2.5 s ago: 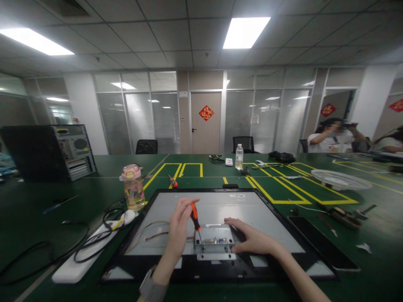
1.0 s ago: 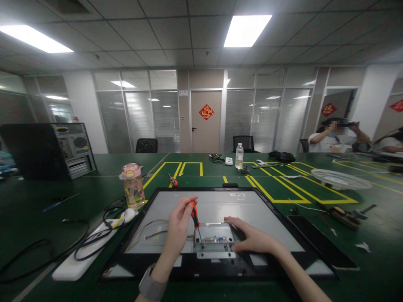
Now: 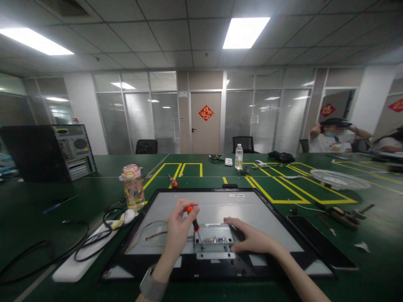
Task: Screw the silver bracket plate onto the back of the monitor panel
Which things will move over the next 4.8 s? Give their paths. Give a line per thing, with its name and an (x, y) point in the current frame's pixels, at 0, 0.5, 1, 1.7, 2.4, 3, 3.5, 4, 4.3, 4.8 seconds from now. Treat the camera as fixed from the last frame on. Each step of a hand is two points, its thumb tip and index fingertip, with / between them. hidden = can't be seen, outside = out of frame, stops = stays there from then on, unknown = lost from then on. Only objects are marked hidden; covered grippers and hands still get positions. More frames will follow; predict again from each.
left hand: (196, 208)/(197, 206) (193, 206)/(196, 206) (196, 207)/(196, 207) (194, 206)/(196, 205) (190, 204)/(195, 199) (189, 205)/(196, 200) (188, 205)/(196, 200) (196, 208)/(198, 204) (193, 205)/(198, 198) (197, 207)/(200, 202)

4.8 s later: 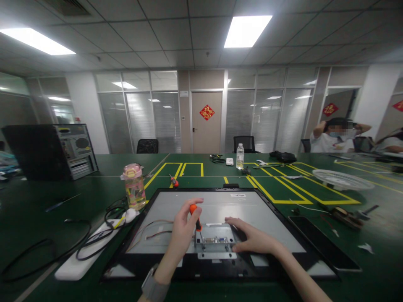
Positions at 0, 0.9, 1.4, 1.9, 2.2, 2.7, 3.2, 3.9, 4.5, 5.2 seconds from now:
left hand: (198, 207)/(201, 202) (195, 206)/(198, 202) (194, 205)/(198, 202) (193, 204)/(197, 198) (192, 206)/(198, 202) (190, 203)/(194, 197) (190, 202)/(193, 197) (192, 203)/(195, 200) (190, 203)/(195, 202) (195, 206)/(197, 204)

